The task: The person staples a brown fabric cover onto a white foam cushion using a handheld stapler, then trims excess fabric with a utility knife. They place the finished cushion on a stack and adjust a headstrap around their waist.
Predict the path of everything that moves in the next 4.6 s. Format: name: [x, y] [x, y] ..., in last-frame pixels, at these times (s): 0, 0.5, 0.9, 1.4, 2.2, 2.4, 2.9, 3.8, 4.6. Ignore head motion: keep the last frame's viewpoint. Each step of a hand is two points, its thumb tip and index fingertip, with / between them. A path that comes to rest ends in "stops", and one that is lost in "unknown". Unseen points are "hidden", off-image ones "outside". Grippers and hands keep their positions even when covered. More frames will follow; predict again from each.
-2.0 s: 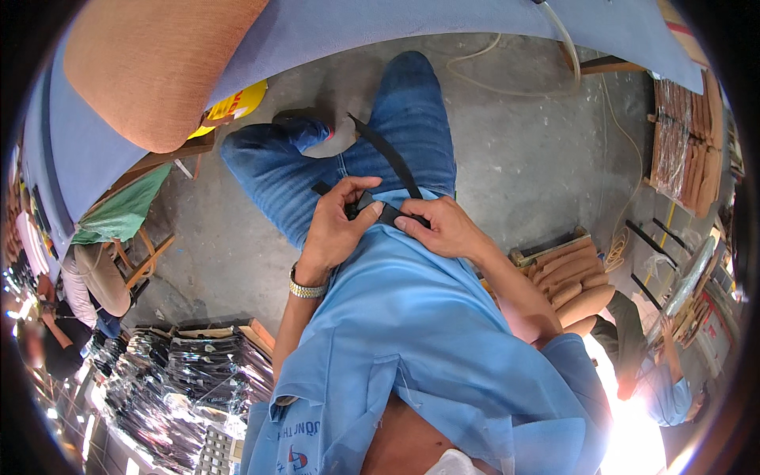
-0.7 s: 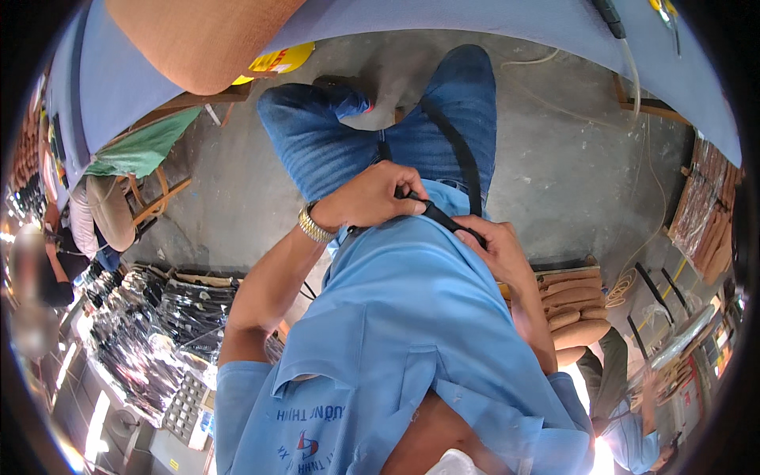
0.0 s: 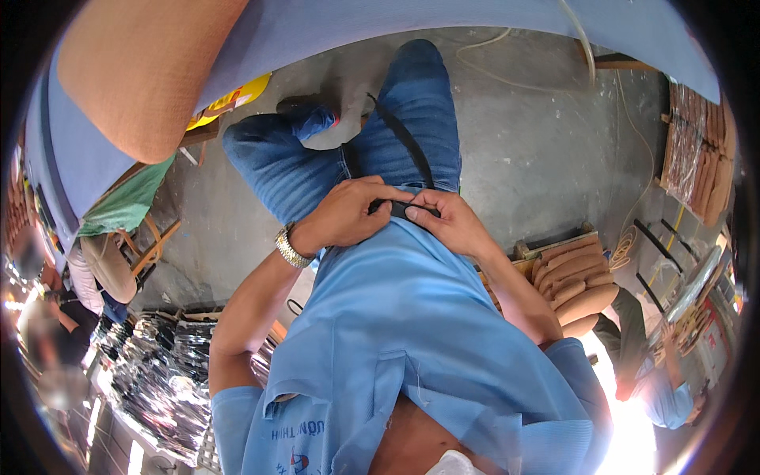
black waist pouch with buckle strap: [398, 209] [402, 217] [404, 221] [402, 225] [401, 220] [402, 218] [407, 222] [409, 231] [410, 228]
left hand: [387, 210]/[409, 194] [388, 226]/[399, 200] [387, 232]/[392, 212] [380, 235]/[384, 219] [386, 224]/[386, 206] [390, 228]/[391, 212] [397, 236]/[397, 224] [388, 238]/[386, 222] [395, 232]/[394, 219]
right hand: [407, 213]/[408, 214] [404, 201]/[408, 201] [419, 205]/[425, 202] [422, 210]/[425, 209] [425, 243]/[417, 238] [417, 245]/[408, 238] [416, 225]/[419, 214] [431, 189]/[437, 184] [435, 170]/[446, 166]

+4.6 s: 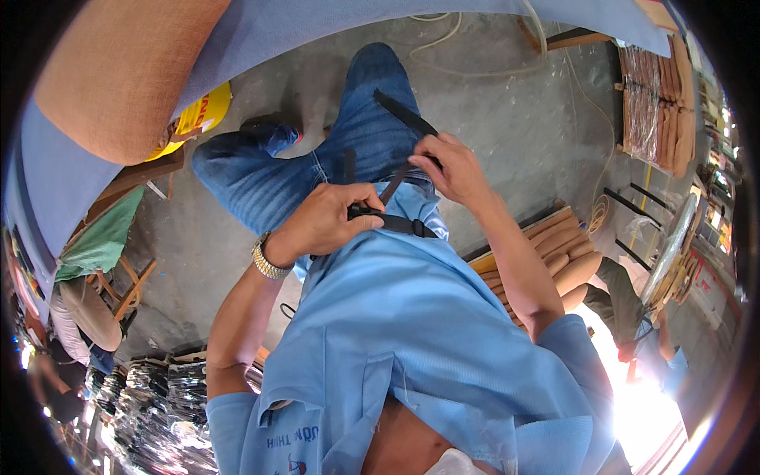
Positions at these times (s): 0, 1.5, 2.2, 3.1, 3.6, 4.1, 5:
black waist pouch with buckle strap: [392, 222] [408, 224] [395, 220] [405, 215] stops
left hand: [379, 227]/[376, 215] [400, 223]/[393, 218] [386, 216]/[376, 213] [396, 207]/[388, 207] [396, 204]/[389, 205] [395, 211]/[388, 213] [401, 230]/[398, 229]
right hand: [408, 162]/[418, 158] [404, 241]/[410, 223] [371, 193]/[362, 184] [428, 203]/[439, 205] [412, 239]/[415, 230] [406, 227]/[406, 210] [413, 221]/[415, 209]

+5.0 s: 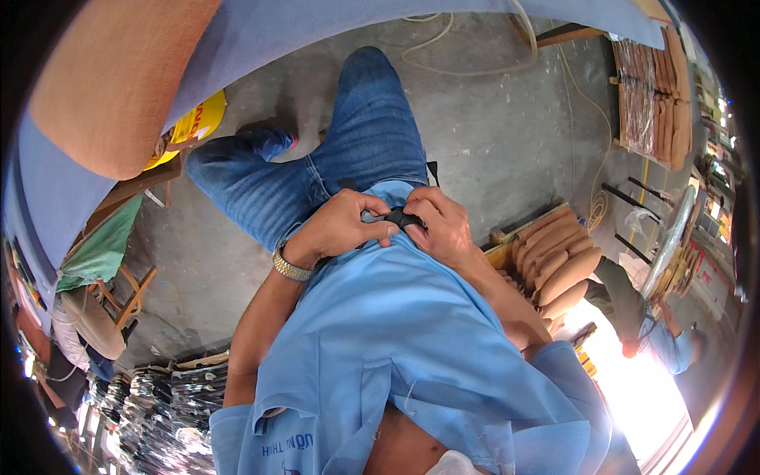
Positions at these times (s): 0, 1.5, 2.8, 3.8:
black waist pouch with buckle strap: [399, 218] [402, 221] [55, 347] hidden
left hand: [395, 232]/[392, 231] [387, 214]/[393, 191] unknown
right hand: [407, 223]/[408, 210] [428, 193]/[426, 202] [424, 296]/[422, 295] [109, 351]/[116, 341]

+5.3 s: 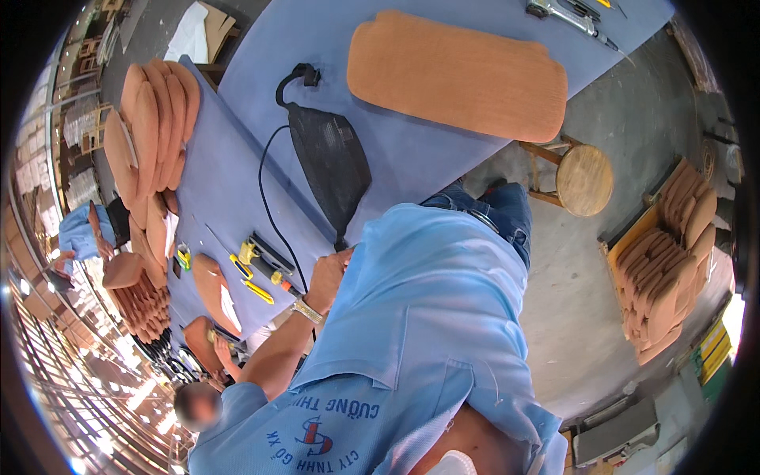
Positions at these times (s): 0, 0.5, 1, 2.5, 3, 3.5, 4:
black waist pouch with buckle strap: [329, 164] [324, 155] [316, 166] [317, 162] [315, 164] [320, 169] [306, 145]
left hand: [362, 267]/[359, 261] [323, 194]/[331, 195] [301, 117]/[315, 124] [293, 109]/[296, 111] [300, 112]/[305, 101] [327, 116]/[320, 99] [356, 161]/[330, 148]
right hand: [503, 291]/[500, 289] [540, 296]/[538, 295] [332, 144]/[328, 113] [335, 164]/[349, 155] [325, 154]/[337, 150] [319, 98]/[317, 92] [341, 81]/[345, 75]

